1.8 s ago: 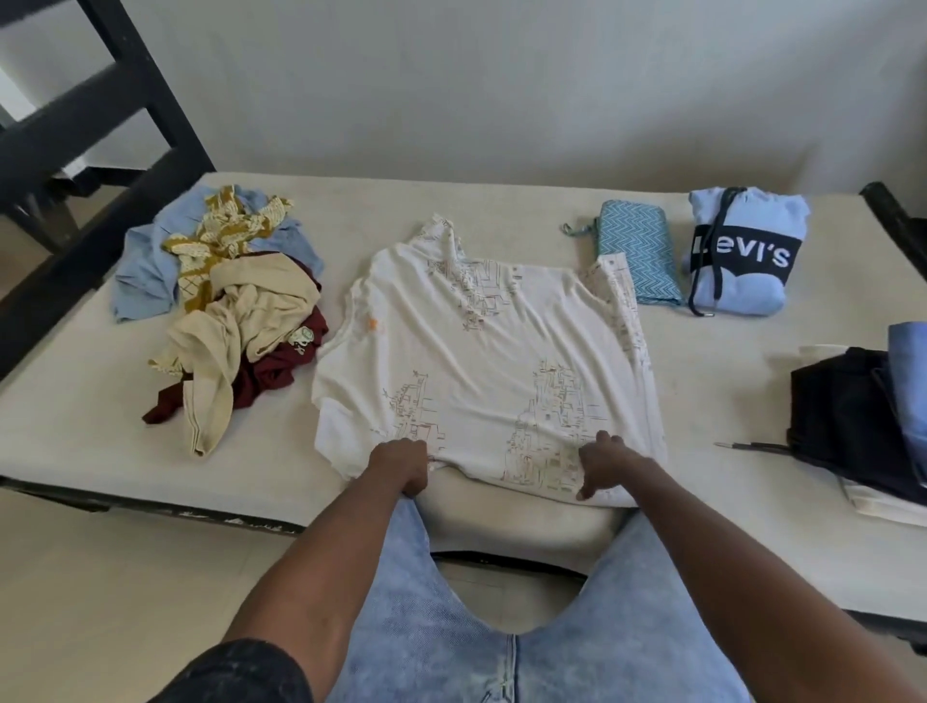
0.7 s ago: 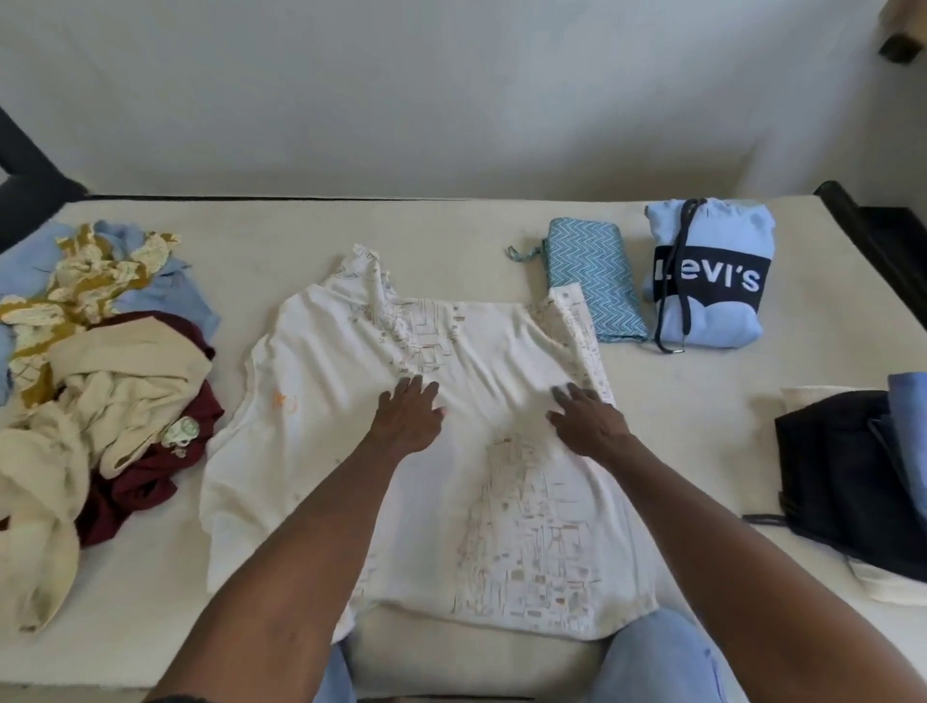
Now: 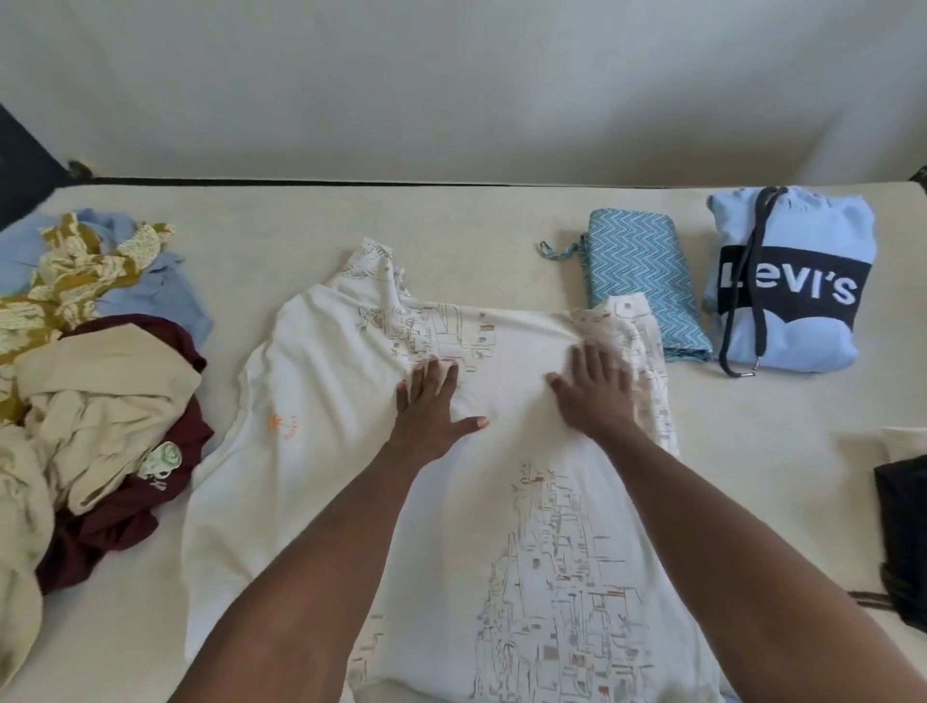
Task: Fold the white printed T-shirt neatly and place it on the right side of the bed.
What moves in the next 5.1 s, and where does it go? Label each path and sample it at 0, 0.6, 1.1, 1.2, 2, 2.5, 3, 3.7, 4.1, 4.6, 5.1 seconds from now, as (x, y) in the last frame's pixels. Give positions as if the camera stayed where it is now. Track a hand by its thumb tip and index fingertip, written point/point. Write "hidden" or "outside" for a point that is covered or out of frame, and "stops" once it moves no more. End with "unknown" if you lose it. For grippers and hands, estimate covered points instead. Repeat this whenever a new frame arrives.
white printed T-shirt: (463, 500) (461, 495) (449, 526) (446, 529) (436, 538) (444, 549) (447, 531) (442, 440) (447, 432) (449, 445) (438, 446)
left hand: (484, 416)/(451, 365) (284, 569)/(256, 544) (158, 658)/(159, 662) (148, 686)/outside outside/(195, 688) outside/(392, 671) outside/(368, 663) (347, 477)/(371, 461) (335, 435)/(329, 420) (231, 606)/(240, 541) (191, 420)/(192, 421)
right hand: (556, 372)/(578, 344) (519, 557)/(540, 508) (470, 639)/(489, 573) (481, 654)/(495, 588) outside/(575, 686) outside/(557, 689) outside (700, 525)/(683, 512) (595, 496)/(587, 460) (330, 521)/(366, 505) (321, 393)/(350, 381)

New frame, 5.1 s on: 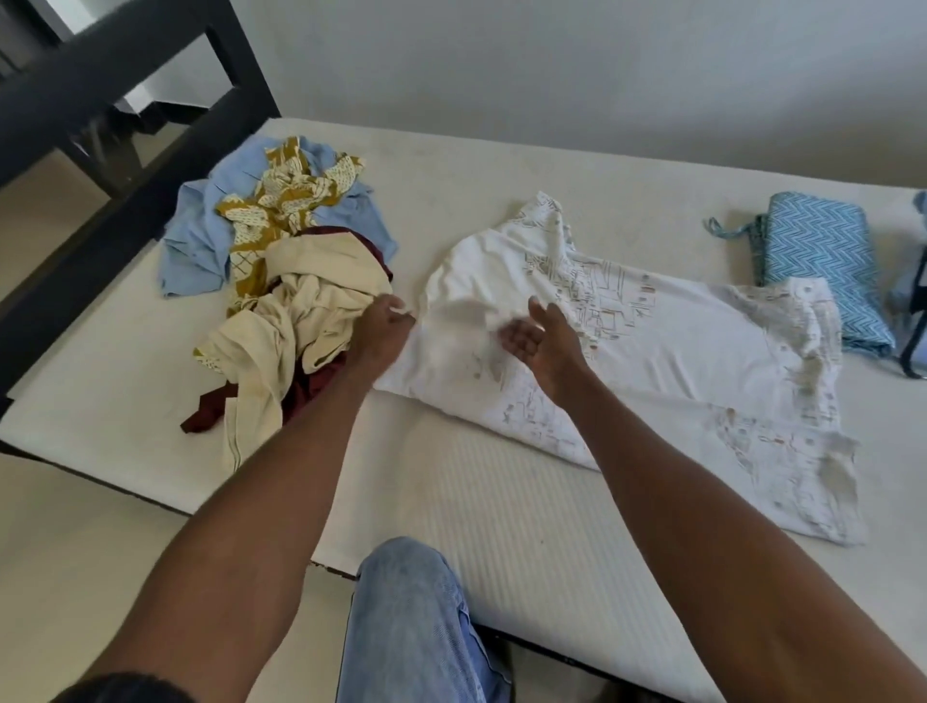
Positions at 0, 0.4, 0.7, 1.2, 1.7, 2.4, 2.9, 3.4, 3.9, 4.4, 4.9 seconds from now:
left hand: (411, 314)/(405, 317) (414, 372)/(401, 378) (370, 395)/(372, 387) (367, 439)/(338, 427) (471, 405)/(444, 377) (449, 352)/(448, 334) (476, 305)/(478, 332) (423, 416)/(433, 397) (423, 388)/(427, 367) (424, 387)/(409, 350) (619, 467)/(615, 441)
right hand: (525, 310)/(536, 309) (546, 413)/(571, 381) (573, 463)/(585, 431) (623, 501)/(604, 483) (612, 435)/(643, 404) (534, 346)/(542, 358) (526, 358)/(518, 356) (503, 414)/(504, 424) (535, 413)/(559, 406) (589, 434)/(597, 410) (782, 495)/(826, 484)

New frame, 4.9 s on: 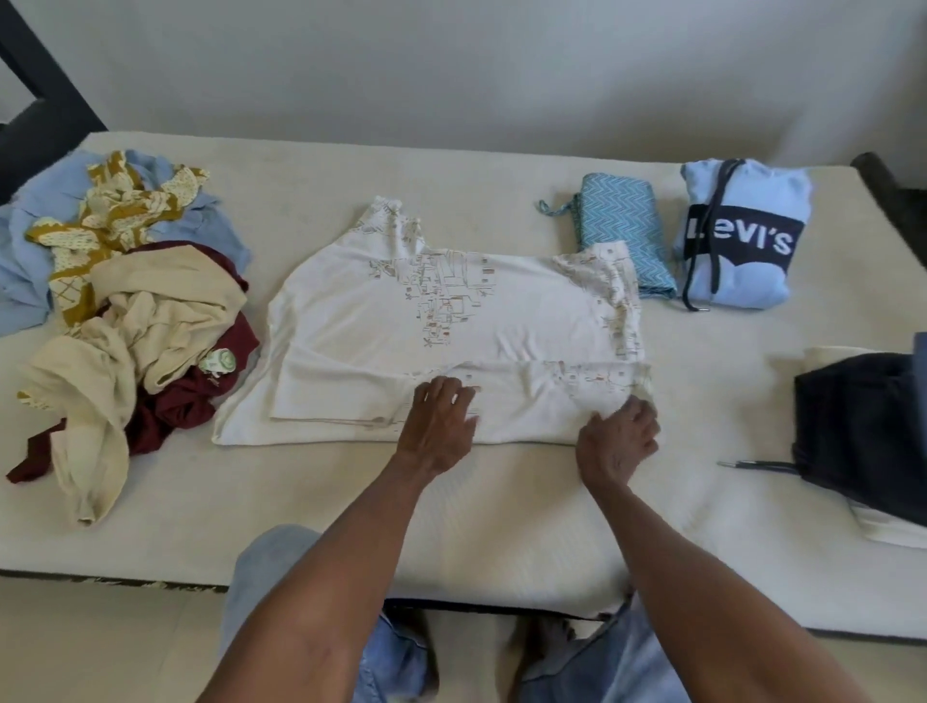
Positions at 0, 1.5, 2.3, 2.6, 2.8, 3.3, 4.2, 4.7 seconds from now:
white printed T-shirt: (446, 342) (464, 350) (458, 348) (458, 347) (458, 348) (455, 356) (452, 379) (456, 383)
left hand: (471, 423)/(466, 403) (485, 461)/(505, 446) (462, 433)/(464, 420) (417, 409)/(390, 389) (398, 364)/(394, 372) (440, 272)/(450, 238) (394, 353)/(399, 354) (423, 414)/(435, 393)
right hand: (600, 419)/(630, 404) (663, 445)/(668, 450) (629, 433)/(629, 395) (585, 401)/(601, 385) (619, 383)/(625, 385) (586, 296)/(582, 273) (645, 355)/(631, 338) (600, 396)/(591, 383)

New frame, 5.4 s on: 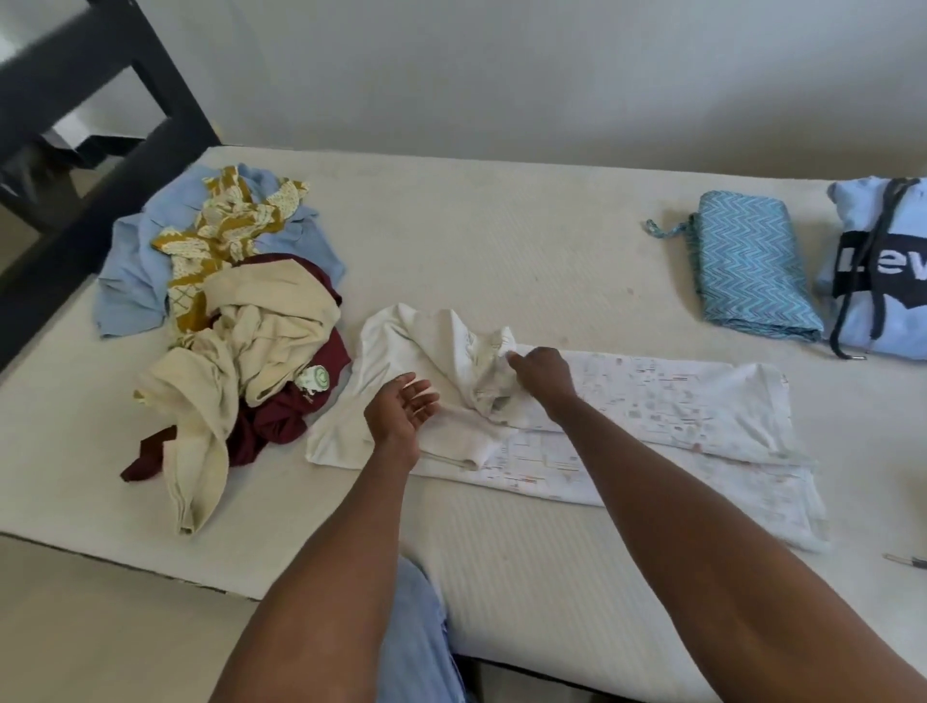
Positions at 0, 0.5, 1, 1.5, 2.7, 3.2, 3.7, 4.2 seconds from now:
white printed T-shirt: (565, 423) (560, 423) (564, 435) (567, 438) (571, 435) (562, 429) (546, 427) (547, 426)
left hand: (413, 383)/(419, 380) (343, 372)/(403, 389) (392, 428)/(403, 446) (375, 422)/(374, 441) (432, 428)/(424, 398) (515, 435)/(498, 400) (734, 488)/(714, 427) (766, 519)/(779, 447)
right hand: (508, 358)/(519, 373) (408, 466)/(397, 459) (488, 417)/(477, 397) (521, 519)/(515, 521) (482, 440)/(488, 412) (631, 458)/(658, 430) (832, 463)/(825, 438) (764, 375)/(773, 376)

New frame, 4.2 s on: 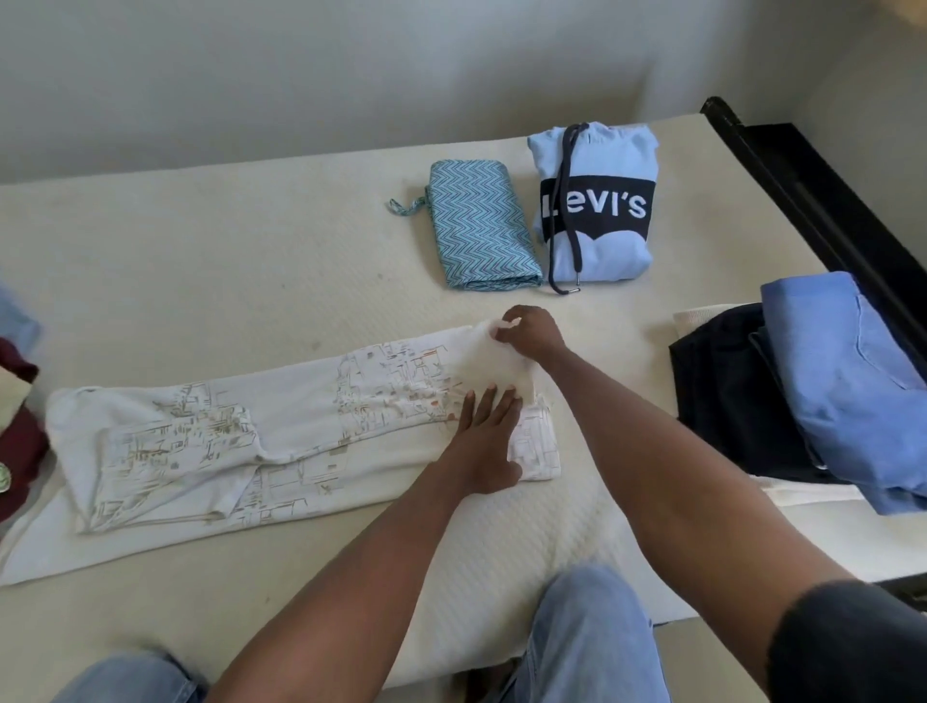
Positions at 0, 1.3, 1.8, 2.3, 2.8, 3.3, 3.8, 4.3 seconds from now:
white printed T-shirt: (297, 442) (189, 450) (167, 490) (175, 482) (172, 479) (189, 472) (145, 461) (266, 346)
left hand: (514, 460)/(514, 391) (136, 444)/(167, 400) (7, 551)/(25, 529) (21, 561)/outside (28, 547)/(11, 536) (42, 536)/(23, 570) outside (62, 302)/(64, 285)
right hand: (492, 329)/(507, 326) (123, 255)/(164, 299) (55, 436)/(73, 436) (93, 400)/(88, 402) (27, 401)/(32, 391) (61, 424)/(108, 388) (70, 390)/(85, 362) (322, 256)/(322, 218)

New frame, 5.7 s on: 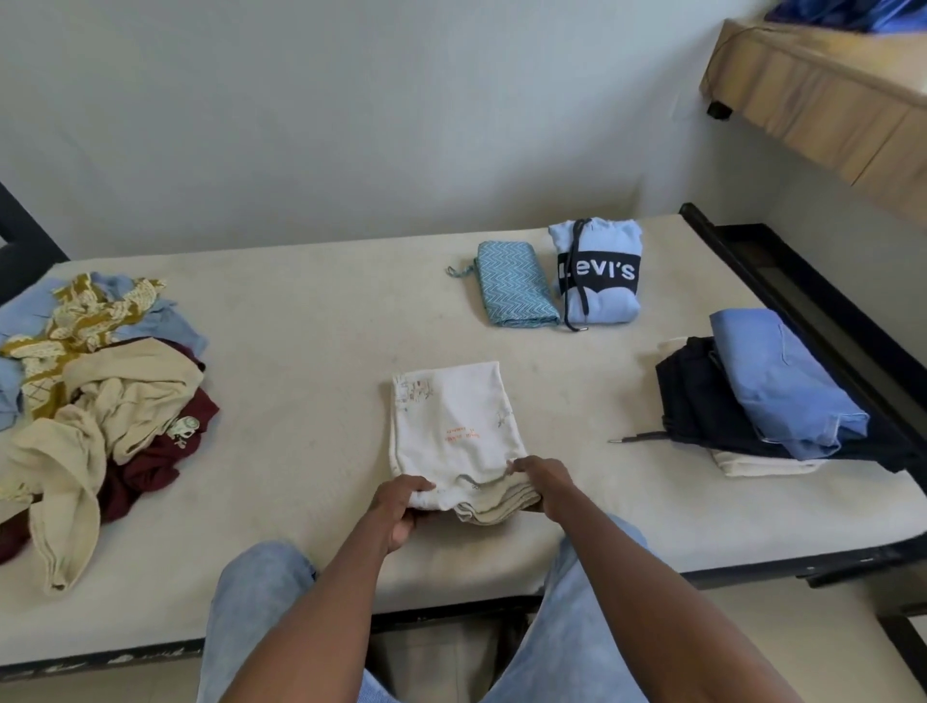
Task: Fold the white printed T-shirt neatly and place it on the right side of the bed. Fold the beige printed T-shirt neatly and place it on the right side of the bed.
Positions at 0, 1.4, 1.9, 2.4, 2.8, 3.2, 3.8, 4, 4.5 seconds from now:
white printed T-shirt: (459, 439) (512, 382) (635, 262) (615, 408) stops
beige printed T-shirt: (90, 428) (90, 428) (90, 428) (90, 428) (90, 428) (90, 428) (104, 417) (80, 420) (285, 436)
left hand: (436, 497)/(437, 495) (454, 382)/(473, 380) (594, 226)/(602, 226) (546, 457)/(548, 453) (534, 471)/(542, 434) (352, 470)/(356, 433) (50, 486)/(24, 499) (64, 442)/(71, 439) (214, 464)/(212, 468)
right hand: (507, 469)/(513, 478) (570, 364)/(567, 368) (710, 248)/(699, 240) (700, 416)/(693, 413) (620, 443)/(621, 424) (441, 467)/(436, 436) (245, 471)/(243, 456) (206, 440)/(228, 452) (347, 415)/(344, 414)

